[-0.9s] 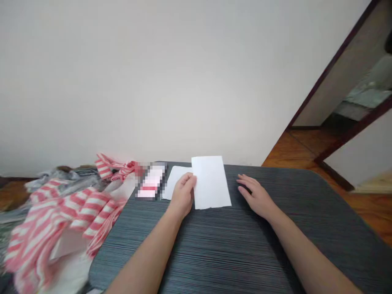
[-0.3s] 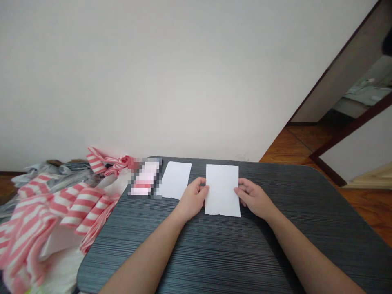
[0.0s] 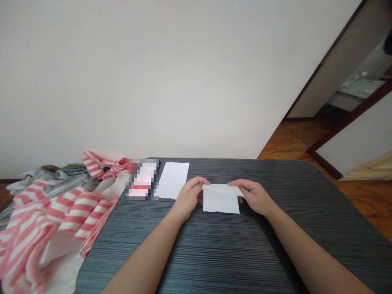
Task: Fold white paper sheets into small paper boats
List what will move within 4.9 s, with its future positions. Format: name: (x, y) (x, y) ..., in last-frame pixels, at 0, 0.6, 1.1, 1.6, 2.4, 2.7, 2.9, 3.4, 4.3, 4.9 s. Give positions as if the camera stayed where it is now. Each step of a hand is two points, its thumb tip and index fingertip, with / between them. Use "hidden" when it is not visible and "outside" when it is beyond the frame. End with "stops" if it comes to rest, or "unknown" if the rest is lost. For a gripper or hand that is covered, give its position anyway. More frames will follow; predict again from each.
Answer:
white paper sheet: (221, 198) (220, 195) (224, 194) (223, 193) (223, 191) (222, 189) (222, 189) (221, 188) (228, 206) (231, 214)
left hand: (205, 184)/(208, 185) (212, 189)/(209, 180) (213, 188)/(213, 191) (211, 187)/(212, 189) (212, 189)/(212, 193) (210, 188)/(210, 191) (210, 187)/(210, 191) (210, 187)/(210, 191) (217, 197)/(215, 204) (218, 203)/(214, 209)
right hand: (236, 188)/(229, 187) (231, 192)/(226, 182) (234, 187)/(230, 181) (232, 191)/(228, 180) (234, 188)/(230, 178) (231, 192)/(229, 178) (231, 191)/(228, 179) (231, 191)/(228, 179) (229, 197)/(223, 196) (226, 196)/(225, 203)

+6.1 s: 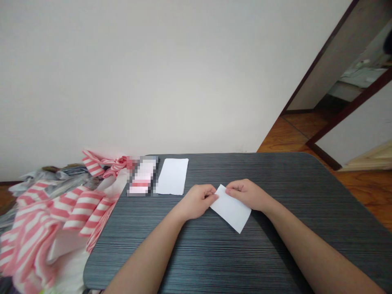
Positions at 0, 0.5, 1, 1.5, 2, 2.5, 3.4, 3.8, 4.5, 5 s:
white paper sheet: (232, 209) (229, 206) (226, 201) (223, 195) (222, 193) (225, 199) (221, 188) (219, 193) stops
left hand: (217, 196)/(214, 202) (215, 193)/(215, 199) (213, 189)/(212, 194) (210, 184)/(209, 189) (209, 182)/(209, 186) (212, 185)/(214, 188) (214, 186)/(215, 182) (208, 182)/(213, 184) (213, 186)/(213, 184) (213, 186)/(213, 180)
right hand: (226, 192)/(226, 199) (228, 192)/(227, 199) (230, 191)/(229, 199) (232, 188)/(232, 201) (233, 186)/(234, 198) (231, 190)/(227, 195) (231, 186)/(226, 179) (232, 188)/(224, 189) (229, 187)/(222, 184) (229, 187)/(223, 186)

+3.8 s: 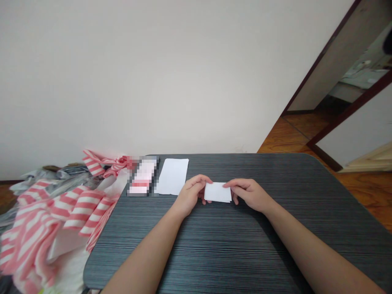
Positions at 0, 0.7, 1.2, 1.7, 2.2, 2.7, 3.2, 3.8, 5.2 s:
white paper sheet: (218, 193) (218, 191) (218, 192) (218, 192) (218, 192) (218, 192) (219, 193) (218, 201) (218, 196)
left hand: (207, 181)/(212, 184) (212, 186)/(213, 184) (212, 186)/(213, 180) (212, 186)/(212, 182) (213, 186)/(212, 183) (212, 186)/(211, 182) (213, 188)/(214, 182) (218, 190)/(221, 194) (213, 186)/(214, 192)
right hand: (231, 188)/(224, 189) (228, 187)/(221, 184) (228, 186)/(222, 186) (227, 185)/(223, 188) (227, 185)/(226, 193) (228, 186)/(224, 192) (228, 186)/(229, 196) (223, 192)/(221, 201) (227, 188)/(229, 199)

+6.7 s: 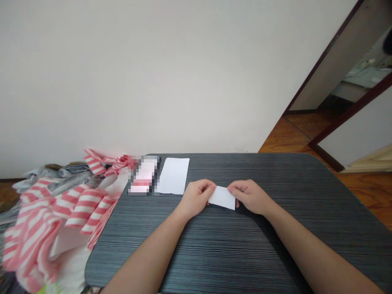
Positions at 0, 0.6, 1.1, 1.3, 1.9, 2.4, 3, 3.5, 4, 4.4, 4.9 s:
white paper sheet: (222, 198) (221, 199) (221, 190) (220, 189) (218, 186) (220, 183) (219, 186) (219, 185) (218, 189) (221, 185) (221, 184)
left hand: (215, 186)/(217, 192) (217, 188)/(219, 193) (215, 185)/(217, 185) (213, 184)/(213, 177) (211, 180)/(214, 178) (214, 184)/(212, 192) (214, 182)/(213, 184) (216, 184)/(216, 185) (216, 186)/(218, 184) (215, 185)/(217, 192) (215, 184)/(218, 192)
right hand: (229, 189)/(228, 198) (227, 191)/(225, 198) (230, 184)/(226, 190) (231, 184)/(224, 179) (229, 191)/(223, 190) (230, 187)/(229, 188) (228, 195)/(231, 200) (227, 197)/(229, 204) (227, 201)/(223, 190) (228, 194)/(224, 187) (227, 198)/(222, 188)

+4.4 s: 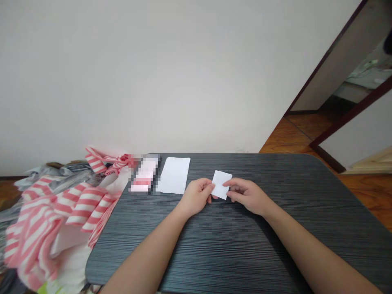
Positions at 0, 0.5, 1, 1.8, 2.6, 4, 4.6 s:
white paper sheet: (221, 185) (221, 184) (222, 186) (224, 192) (226, 191) (227, 189) (228, 187)
left hand: (215, 184)/(217, 192) (215, 184)/(218, 192) (217, 186)/(219, 195) (220, 191)/(219, 202) (222, 194)/(225, 198) (219, 190)/(219, 198) (217, 186)/(220, 197)
right hand: (228, 194)/(224, 187) (227, 198)/(223, 188) (227, 193)/(224, 193) (228, 188)/(226, 191) (229, 187)/(228, 190) (228, 189)/(225, 175) (229, 186)/(227, 175)

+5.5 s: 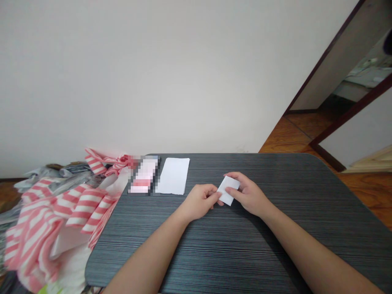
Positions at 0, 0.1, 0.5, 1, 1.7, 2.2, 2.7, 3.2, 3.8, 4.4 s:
left hand: (221, 194)/(223, 202) (220, 193)/(222, 203) (220, 190)/(221, 201) (221, 192)/(223, 202) (220, 191)/(220, 201) (221, 191)/(220, 201) (220, 191)/(219, 200) (220, 190)/(222, 201) (221, 190)/(221, 201) (217, 187)/(218, 185)
right hand: (228, 189)/(225, 177) (228, 190)/(226, 177) (224, 193)/(223, 191) (225, 195)/(224, 198) (227, 189)/(232, 201) (229, 186)/(234, 201) (230, 184)/(233, 199) (231, 183)/(233, 196) (227, 187)/(230, 198) (231, 183)/(232, 195)

